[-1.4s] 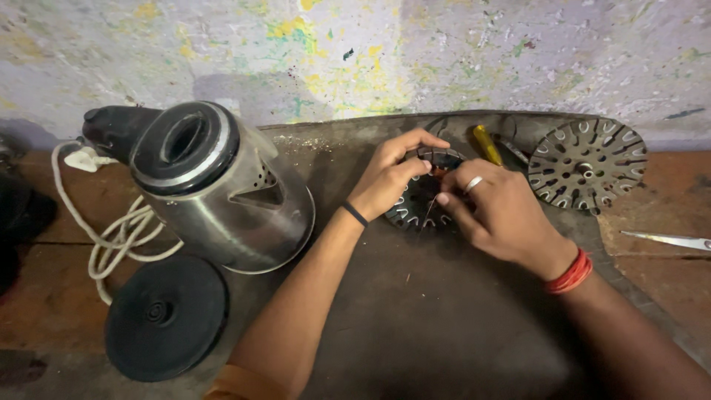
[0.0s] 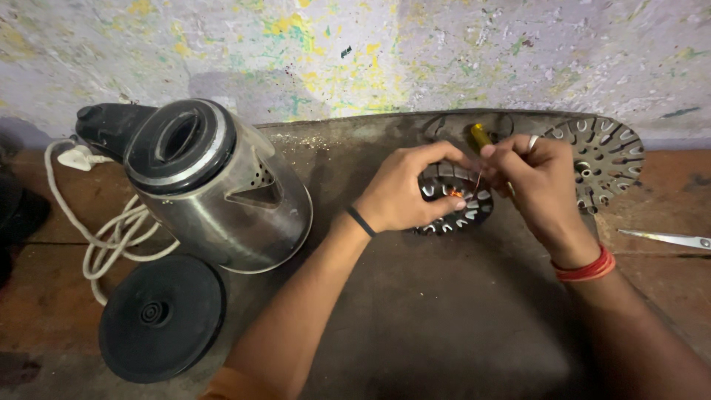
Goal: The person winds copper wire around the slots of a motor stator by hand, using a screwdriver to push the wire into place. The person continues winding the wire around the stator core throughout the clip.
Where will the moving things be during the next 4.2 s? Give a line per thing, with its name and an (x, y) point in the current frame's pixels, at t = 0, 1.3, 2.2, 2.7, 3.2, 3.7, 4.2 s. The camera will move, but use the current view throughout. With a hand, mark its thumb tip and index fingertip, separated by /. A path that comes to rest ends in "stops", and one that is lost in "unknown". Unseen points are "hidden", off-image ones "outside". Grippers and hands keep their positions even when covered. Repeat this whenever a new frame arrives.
black slotted motor stator with copper coil: (451, 198) (434, 191) stops
thin copper wire strand: (474, 191) (422, 234) (421, 258) (412, 260) (408, 264) (407, 263) (413, 263)
left hand: (461, 204)/(465, 166) (430, 173)/(442, 152) (427, 137)/(421, 173) (432, 150)/(442, 141) (435, 152)/(450, 142) (435, 151)/(449, 143) (445, 174)/(450, 148)
right hand: (494, 149)/(492, 168) (494, 144)/(495, 156) (403, 245)/(417, 270) (395, 284)/(420, 299) (396, 311)/(428, 311) (399, 326)/(410, 327) (404, 368)/(422, 353)

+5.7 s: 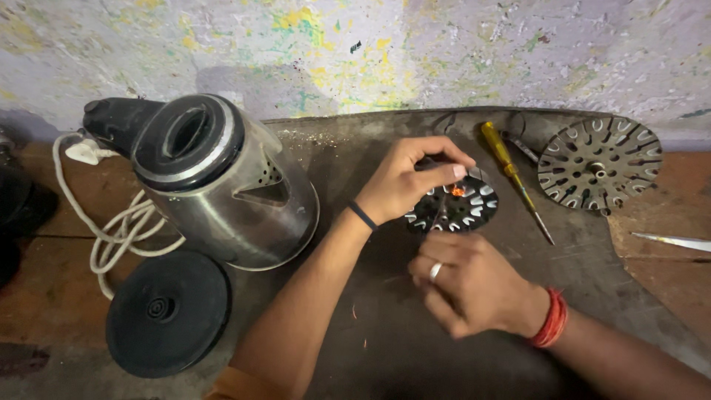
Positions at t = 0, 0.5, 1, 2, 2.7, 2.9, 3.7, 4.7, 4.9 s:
black slotted motor stator with copper coil: (450, 197) (439, 191) (434, 190) (436, 189) (446, 193) (449, 193) (458, 198) (442, 189) (439, 189)
thin copper wire strand: (428, 239) (418, 229) (421, 239) (427, 228) (453, 214) (453, 218) (457, 210) (428, 231) (435, 228)
left hand: (460, 173)/(467, 169) (439, 148)/(445, 148) (438, 167)/(446, 149) (440, 174)/(452, 147) (473, 208)/(460, 154) (479, 216)/(461, 162) (457, 189)/(473, 168) (446, 167)/(436, 157) (445, 159)/(439, 162)
right hand: (430, 291)/(426, 281) (427, 328)/(413, 318) (458, 204)/(432, 185) (445, 205)/(460, 200) (478, 156)/(486, 166) (478, 155)/(486, 164) (482, 153)/(474, 163) (490, 141)/(492, 147) (473, 158)/(483, 181)

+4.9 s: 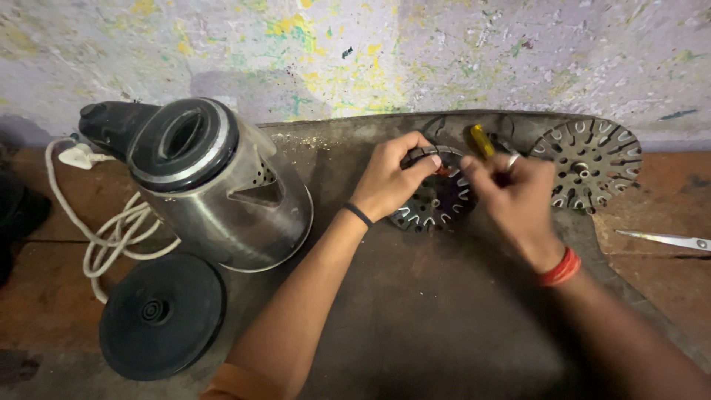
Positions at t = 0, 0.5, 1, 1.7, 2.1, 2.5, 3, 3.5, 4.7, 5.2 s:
thin copper wire strand: (429, 228) (423, 248) (420, 230) (414, 230) (404, 230) (413, 224) (412, 224) (399, 249) (417, 254) (446, 207)
left hand: (438, 160)/(432, 163) (449, 175)/(450, 137) (447, 179)/(446, 150) (437, 175)/(446, 154) (442, 174)/(442, 158) (435, 161)/(441, 158) (445, 172)/(442, 159) (440, 168)/(443, 159) (432, 159)/(443, 155) (437, 164)/(453, 145)
right hand: (465, 159)/(475, 181) (415, 221)/(424, 227) (405, 248)/(418, 253) (404, 284)/(414, 285) (396, 251)/(407, 262) (413, 212)/(399, 215) (412, 234)/(405, 233) (404, 301)/(387, 293) (429, 263)/(445, 256) (461, 192)/(471, 199)

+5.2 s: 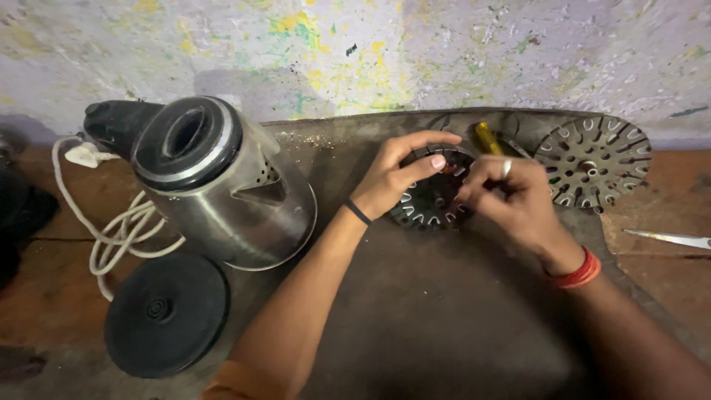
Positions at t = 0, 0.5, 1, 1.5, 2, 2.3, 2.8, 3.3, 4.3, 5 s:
black slotted motor stator with copper coil: (433, 188) (451, 196) (446, 195) (449, 197) (447, 195) (437, 190) (438, 192) (439, 191) (427, 191) (434, 191)
thin copper wire strand: (450, 206) (469, 190) (434, 208) (447, 211) (438, 213) (429, 216) (434, 218) (438, 219) (419, 228) (421, 225)
left hand: (440, 163)/(456, 144) (473, 217)/(474, 140) (458, 183)/(469, 134) (465, 204)/(479, 157) (460, 187)/(462, 156) (444, 164)/(449, 144) (442, 149)/(446, 154) (444, 148)/(441, 154) (432, 155)/(436, 156) (434, 148)/(428, 165)
right hand: (464, 191)/(475, 197) (484, 158)/(487, 169) (481, 164)/(498, 159) (482, 155)/(487, 154) (486, 158)/(483, 153) (472, 167)/(463, 153) (467, 166)/(467, 150) (467, 179)/(466, 169) (444, 191)/(441, 176) (445, 189)/(446, 177)

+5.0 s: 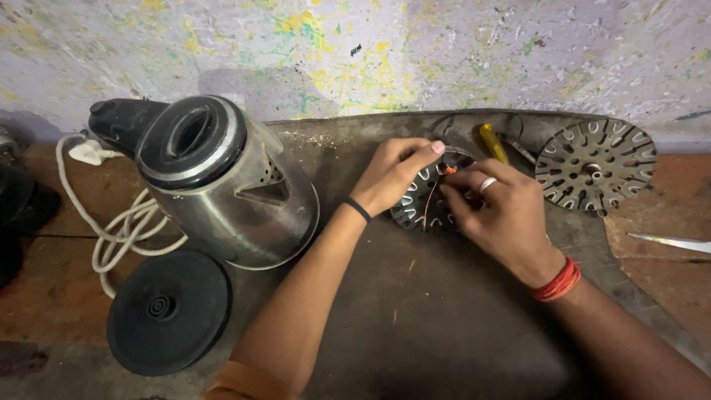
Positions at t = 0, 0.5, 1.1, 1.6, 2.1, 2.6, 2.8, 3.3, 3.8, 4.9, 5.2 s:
thin copper wire strand: (424, 224) (431, 226) (431, 231) (424, 240) (420, 241) (416, 238) (412, 247) (404, 244) (416, 237) (395, 257) (414, 246)
left hand: (438, 148)/(431, 165) (436, 141)/(431, 164) (447, 163)/(431, 172) (452, 176)/(437, 172) (448, 173)/(443, 166) (444, 167)/(447, 162) (448, 169)/(439, 173) (446, 175)/(441, 165) (446, 161)/(447, 164) (421, 158)/(442, 146) (428, 163)/(447, 149)
right hand: (448, 189)/(450, 177) (456, 184)/(456, 176) (454, 186)/(460, 178) (421, 234)/(420, 228) (431, 253)/(409, 248) (433, 303)/(410, 300) (425, 333)/(404, 331) (385, 354)/(405, 343) (421, 216)/(425, 224) (440, 212)/(420, 188) (443, 202)/(430, 183)

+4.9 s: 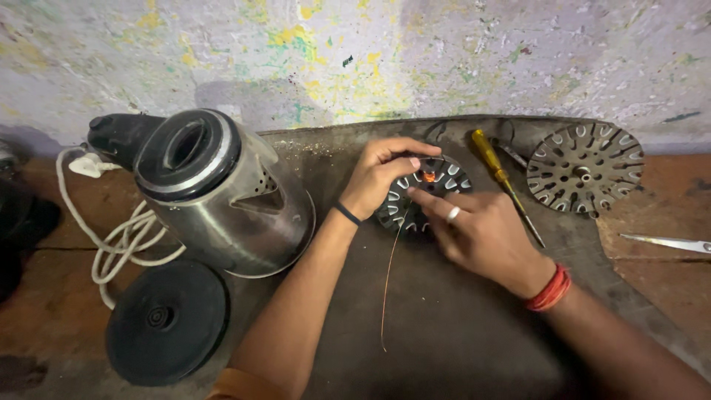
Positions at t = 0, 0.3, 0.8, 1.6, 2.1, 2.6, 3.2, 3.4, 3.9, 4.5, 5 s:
black slotted motor stator with copper coil: (424, 194) (424, 195) (431, 198) (425, 195) (422, 196) (429, 197) (437, 201) (439, 201) (440, 201) (443, 204) (445, 204)
thin copper wire strand: (390, 261) (408, 251) (425, 233) (404, 248) (426, 216) (444, 224) (460, 221) (450, 213) (461, 214) (441, 224) (444, 219)
left hand: (414, 164)/(434, 152) (421, 169)/(439, 155) (433, 178)/(447, 163) (421, 167)/(440, 153) (429, 166)/(443, 155) (441, 178)/(448, 156) (451, 188)/(456, 164) (450, 199)/(453, 166) (455, 200)/(458, 168) (455, 206)/(466, 150) (458, 204)/(462, 169)
right hand: (433, 216)/(413, 193) (435, 207)/(423, 189) (421, 270)/(447, 280) (438, 210)/(419, 189) (430, 211)/(451, 212) (472, 192)/(477, 202) (487, 178)/(483, 191) (480, 176)/(483, 196) (482, 174)/(481, 183) (472, 167)/(469, 162) (471, 166)/(469, 161)

